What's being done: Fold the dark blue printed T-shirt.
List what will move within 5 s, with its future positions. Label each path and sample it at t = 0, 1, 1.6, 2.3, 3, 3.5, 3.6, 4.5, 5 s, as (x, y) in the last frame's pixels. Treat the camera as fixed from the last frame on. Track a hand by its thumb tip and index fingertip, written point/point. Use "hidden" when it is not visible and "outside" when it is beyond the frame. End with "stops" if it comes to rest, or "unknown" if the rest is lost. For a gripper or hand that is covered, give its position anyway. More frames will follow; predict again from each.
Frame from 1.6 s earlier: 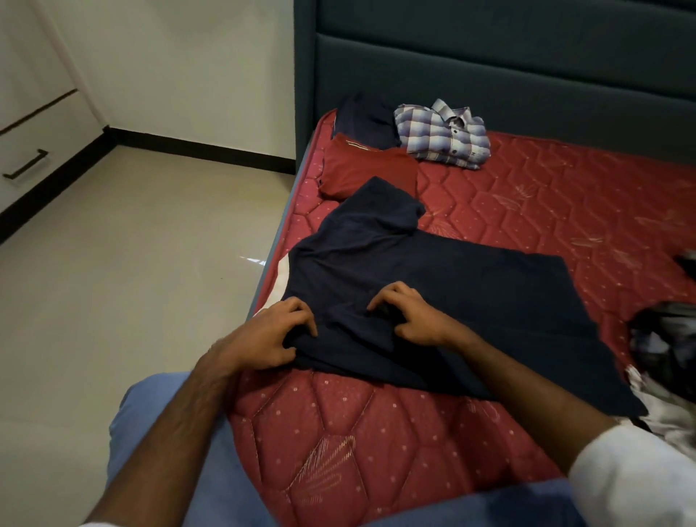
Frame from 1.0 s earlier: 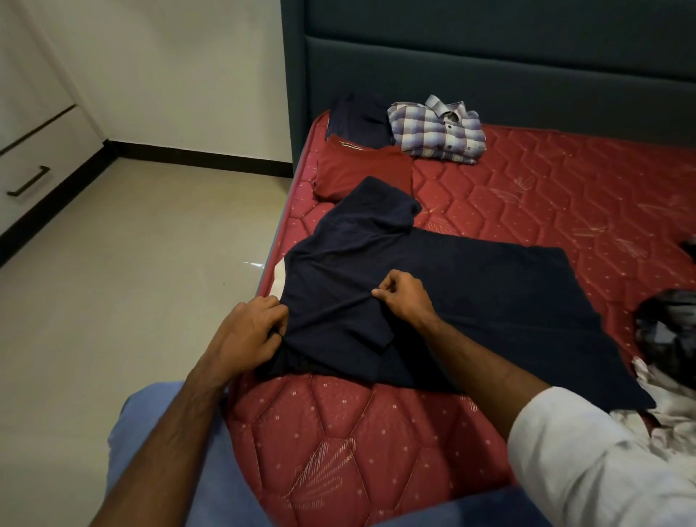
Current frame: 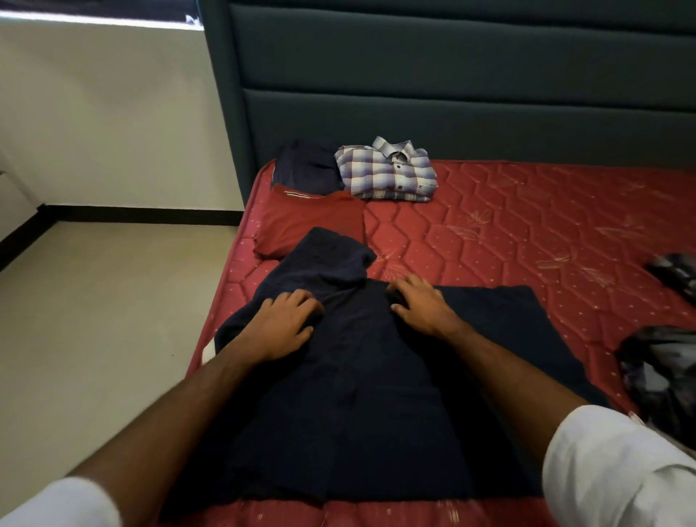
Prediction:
dark blue printed T-shirt: (381, 380) (396, 382) (398, 375) (412, 405) (407, 409) (405, 411) (407, 412) (411, 414) (407, 410)
left hand: (309, 330)/(317, 314) (331, 276)/(362, 270) (317, 248)/(315, 244) (290, 344)/(312, 338) (283, 385)/(280, 360) (265, 394)/(272, 368) (249, 400)/(269, 364) (253, 341)/(244, 359) (246, 317)/(245, 306)
right hand: (392, 307)/(388, 296) (457, 305)/(468, 294) (503, 301)/(502, 290) (562, 370)/(546, 359) (474, 367)/(453, 362) (282, 397)/(271, 385) (289, 393)/(278, 383) (328, 349)/(334, 333) (333, 351)/(323, 327)

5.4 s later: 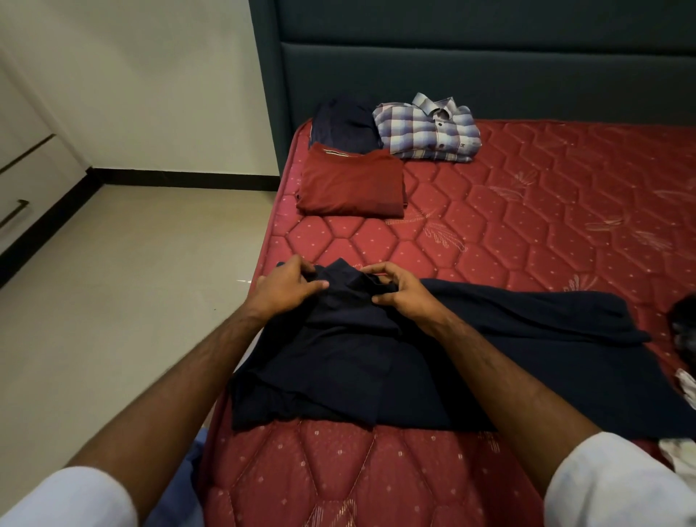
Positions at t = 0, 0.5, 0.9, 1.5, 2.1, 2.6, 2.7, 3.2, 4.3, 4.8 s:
dark blue printed T-shirt: (446, 356) (446, 356) (463, 355) (414, 352) (431, 356) (433, 355) (434, 356) (434, 355) (443, 347) (437, 350)
left hand: (324, 279)/(312, 275) (299, 286)/(299, 270) (317, 314)/(328, 287) (472, 326)/(462, 315) (502, 331)/(473, 328) (501, 335)/(478, 329) (497, 326)/(479, 322) (437, 280)/(400, 282) (577, 326)/(566, 324) (574, 345)/(583, 327)
right hand: (377, 305)/(363, 277) (375, 288)/(386, 267) (372, 327)/(365, 299) (575, 318)/(573, 317) (598, 287)/(603, 292) (613, 275)/(616, 284) (616, 278)/(618, 282) (515, 285)/(532, 290) (609, 312)/(647, 337) (607, 318)/(620, 324)

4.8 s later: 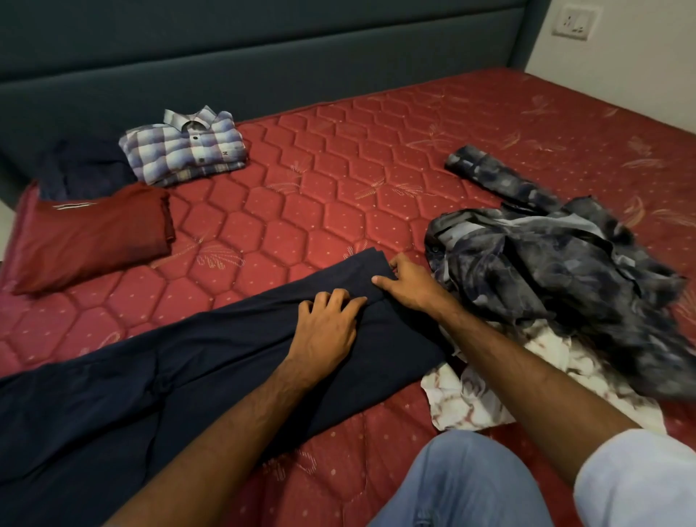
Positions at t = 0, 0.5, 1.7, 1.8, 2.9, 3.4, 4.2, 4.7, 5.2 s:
dark blue printed T-shirt: (223, 391) (222, 392) (186, 401) (172, 406) (202, 391) (207, 391) (204, 292) (201, 410) (208, 412)
left hand: (350, 320)/(356, 298) (375, 312)/(370, 281) (162, 397)/(150, 353) (182, 409)/(176, 360) (75, 504)/(93, 432) (80, 444)/(64, 430) (67, 343)/(133, 335) (53, 457)/(82, 448) (82, 469)/(88, 453)
right hand: (373, 280)/(387, 280) (377, 277)/(367, 267) (239, 331)/(262, 307) (254, 334)/(285, 310) (73, 413)/(99, 376) (205, 340)/(213, 329) (72, 306)/(78, 289) (146, 521)/(130, 478) (185, 404)/(206, 395)

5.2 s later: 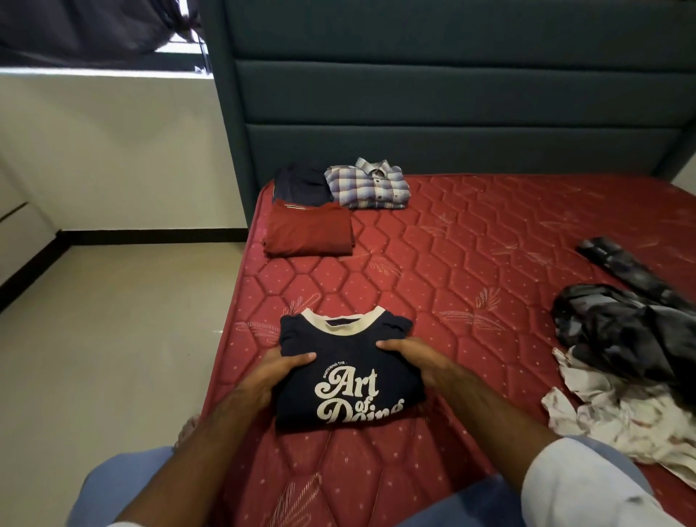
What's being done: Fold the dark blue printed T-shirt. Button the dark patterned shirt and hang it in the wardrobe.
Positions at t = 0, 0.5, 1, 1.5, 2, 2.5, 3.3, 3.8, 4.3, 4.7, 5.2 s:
dark blue printed T-shirt: (346, 372) (320, 238) (308, 242) (293, 225) stops
dark patterned shirt: (631, 331) (631, 331) (631, 331) (631, 331) outside outside outside (580, 223) (520, 252) (514, 250) (504, 222)
left hand: (317, 358)/(312, 354) (287, 211)/(282, 209) (284, 227)/(273, 224) (363, 312)/(358, 305) (545, 341)/(534, 335) (603, 327)/(590, 311) outside (424, 52)/(451, 39) (533, 112)/(601, 14) (464, 28)/(484, 25) outside
right hand: (376, 345)/(380, 348) (341, 205)/(345, 198) (337, 228)/(345, 221) (415, 306)/(414, 288) (647, 363)/(679, 345) (657, 424)/(675, 439) outside outside/(689, 53) (548, 147)/(560, 108) (486, 157)/(460, 157) (527, 127)/(522, 122)

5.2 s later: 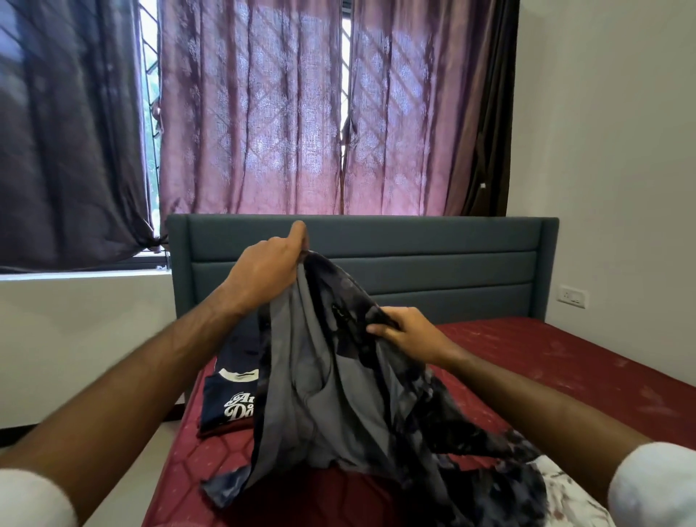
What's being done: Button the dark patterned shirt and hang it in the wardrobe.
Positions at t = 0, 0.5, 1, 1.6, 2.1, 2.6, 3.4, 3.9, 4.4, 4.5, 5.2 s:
dark patterned shirt: (353, 397) (355, 301) (306, 279) (318, 297) (310, 341) (317, 299) (323, 289) (333, 307) (330, 317) (331, 321) (380, 313)
left hand: (291, 254)/(298, 244) (258, 190)/(290, 163) (218, 152)/(243, 158) (262, 159)/(264, 166) (284, 206)/(277, 203) (285, 144)/(276, 145) (287, 159)/(272, 155) (305, 176)/(288, 176) (324, 181)/(310, 179) (326, 183)/(315, 178) (314, 208)/(312, 207)
right hand: (369, 329)/(368, 325) (382, 146)/(412, 160) (371, 140)/(382, 137) (400, 148)/(382, 153) (370, 265)/(363, 263) (348, 175)/(347, 174) (392, 167)/(384, 189) (349, 204)/(359, 201) (337, 203)/(347, 184) (338, 207)/(339, 181) (447, 171)/(439, 170)

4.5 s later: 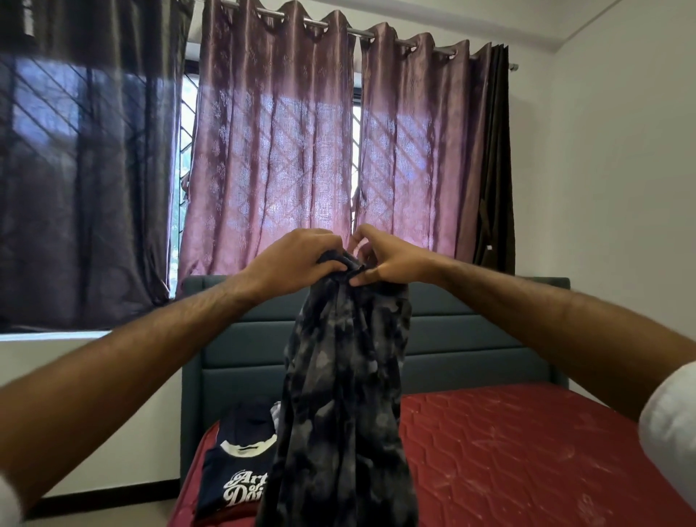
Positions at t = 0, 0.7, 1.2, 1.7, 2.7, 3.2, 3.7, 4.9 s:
dark patterned shirt: (346, 402) (395, 390) (377, 397) (340, 450) outside outside outside outside
left hand: (342, 263)/(332, 258) (329, 282)/(327, 282) (324, 262)/(309, 278) (276, 339)/(288, 313) outside/(352, 512) outside/(353, 521) outside/(361, 520) outside
right hand: (353, 284)/(354, 259) (455, 247)/(448, 247) (458, 264)/(445, 260) (410, 330)/(406, 330) (401, 520)/(410, 519) (471, 494)/(481, 499) (460, 513)/(466, 509) outside

